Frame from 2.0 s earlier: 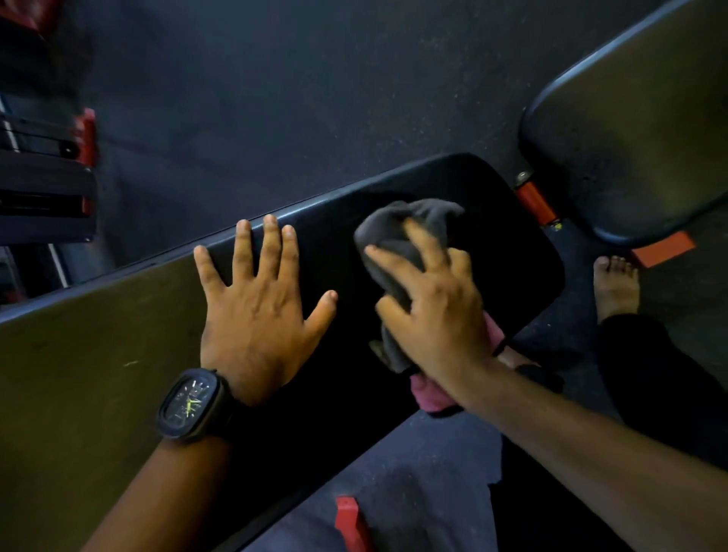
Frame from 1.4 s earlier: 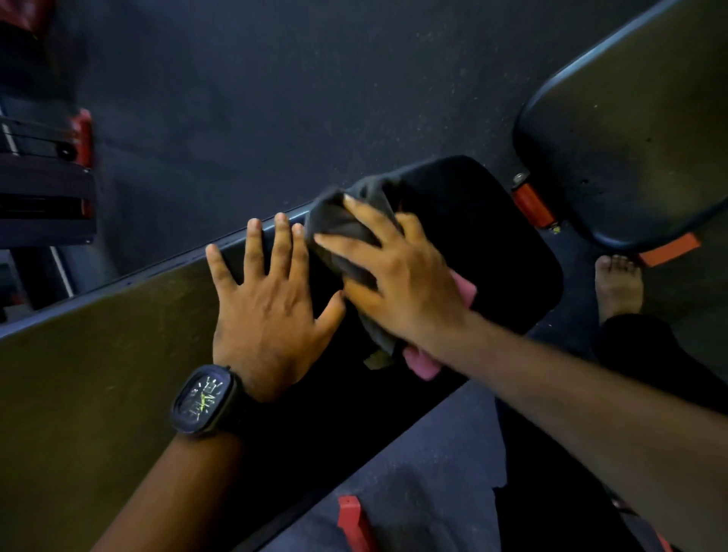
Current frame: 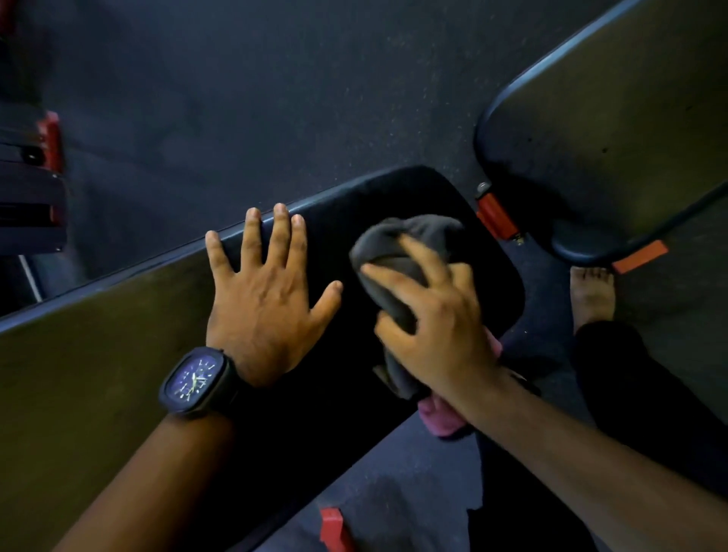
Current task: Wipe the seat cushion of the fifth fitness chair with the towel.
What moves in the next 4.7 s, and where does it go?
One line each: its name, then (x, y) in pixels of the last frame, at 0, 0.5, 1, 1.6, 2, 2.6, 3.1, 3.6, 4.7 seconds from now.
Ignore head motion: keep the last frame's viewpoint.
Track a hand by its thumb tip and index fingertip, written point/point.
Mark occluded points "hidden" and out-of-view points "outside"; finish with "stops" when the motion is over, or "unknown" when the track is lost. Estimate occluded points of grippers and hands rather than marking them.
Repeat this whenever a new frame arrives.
gray and pink towel: (419, 310) (461, 299) (472, 288) (475, 293) (482, 249) (524, 185) (561, 192) (610, 162) (556, 167)
left hand: (340, 277)/(297, 212) (354, 266)/(314, 203) (371, 254)/(333, 192) (397, 238)/(363, 180) (406, 228)/(373, 173) (474, 212)/(444, 149) (509, 211)/(477, 123) (531, 210)/(486, 101) (526, 192)/(484, 101)
right hand: (380, 311)/(368, 261) (435, 294)/(428, 245) (450, 267)/(454, 225) (455, 285)/(445, 241) (475, 231)/(481, 193) (497, 226)/(473, 195) (518, 231)/(505, 196) (549, 194)/(563, 133) (516, 207)/(505, 177)

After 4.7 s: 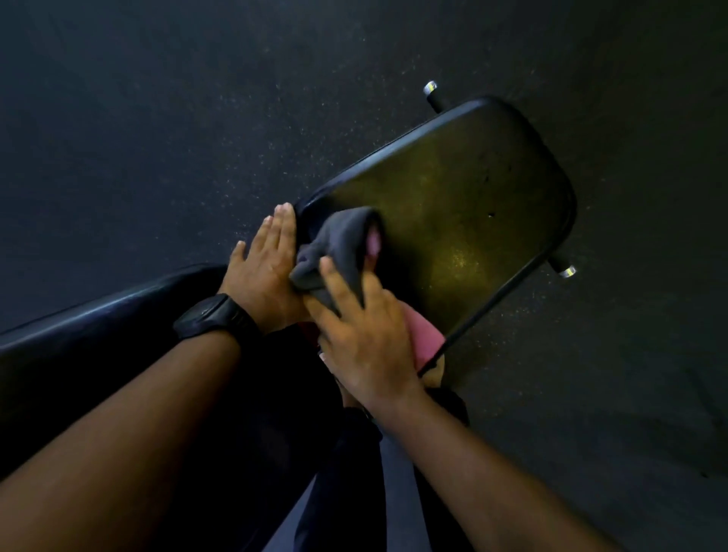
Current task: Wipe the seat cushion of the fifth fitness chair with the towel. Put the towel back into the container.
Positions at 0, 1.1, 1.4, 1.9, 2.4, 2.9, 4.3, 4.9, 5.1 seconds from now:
gray and pink towel: (358, 279) (434, 235) (508, 152) (515, 147) (489, 263) (532, 324) hidden hidden hidden
left hand: (334, 299)/(287, 202) (398, 286)/(341, 173) (398, 283)/(340, 170) (412, 268)/(358, 164) (406, 267)/(354, 171) (558, 274)/(548, 230) unknown
right hand: (324, 319)/(310, 286) (382, 257)/(380, 211) (469, 156)/(483, 104) (473, 150)/(489, 96) (445, 259)/(471, 213) (460, 327)/(517, 273) unknown

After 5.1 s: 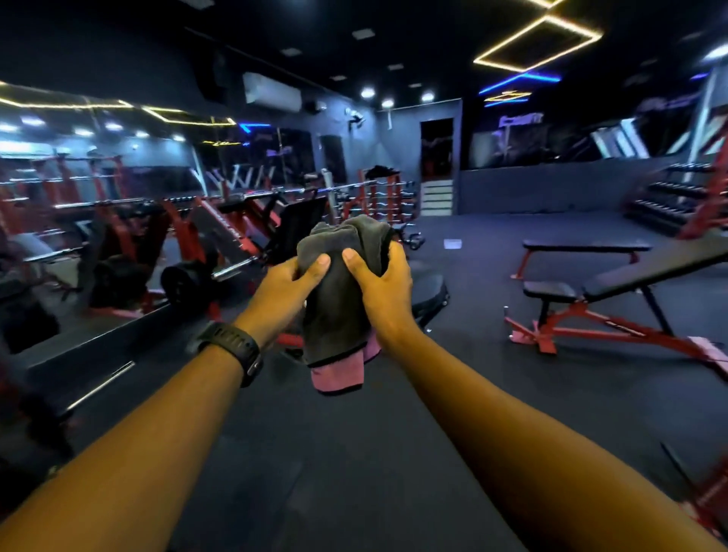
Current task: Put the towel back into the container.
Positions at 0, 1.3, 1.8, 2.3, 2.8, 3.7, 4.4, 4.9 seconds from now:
gray and pink towel: (339, 300) (448, 198) (464, 188) (476, 184) (480, 178) (474, 175) (467, 179) (465, 183)
left hand: (326, 255)/(333, 255) (444, 179)/(446, 181) (461, 173)/(463, 175) (474, 172)/(474, 175) (476, 167)/(478, 170) (472, 167)/(472, 170) (465, 173)/(465, 175) (463, 177)/(463, 180)
right hand: (348, 253)/(364, 244) (453, 181)/(460, 178) (468, 174)/(473, 172) (480, 173)/(484, 172) (484, 168)/(486, 168) (477, 167)/(479, 167) (470, 173)/(471, 173) (468, 178)/(468, 178)

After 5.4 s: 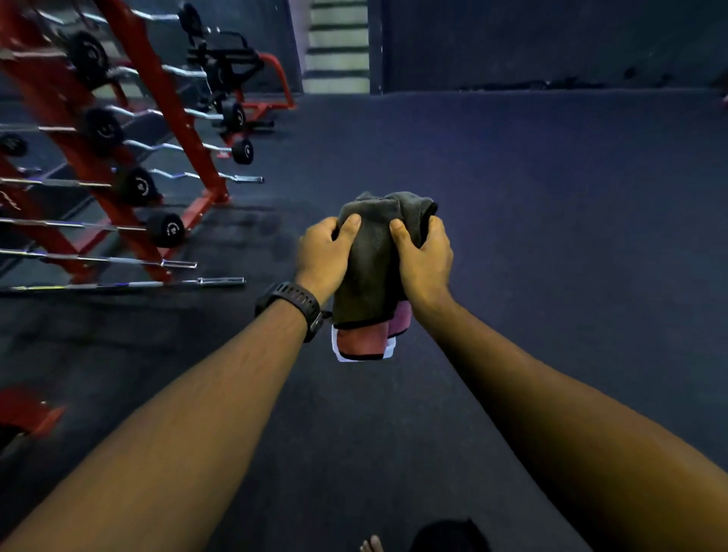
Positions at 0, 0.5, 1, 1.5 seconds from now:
gray and pink towel: (373, 273) (373, 250) (370, 304) (364, 326)
left hand: (355, 213)/(352, 241) (362, 225)/(359, 237) (362, 286)/(361, 295) (354, 320)/(348, 323)
right hand: (398, 220)/(406, 219) (384, 227)/(388, 230) (377, 288)/(383, 292) (369, 320)/(378, 321)

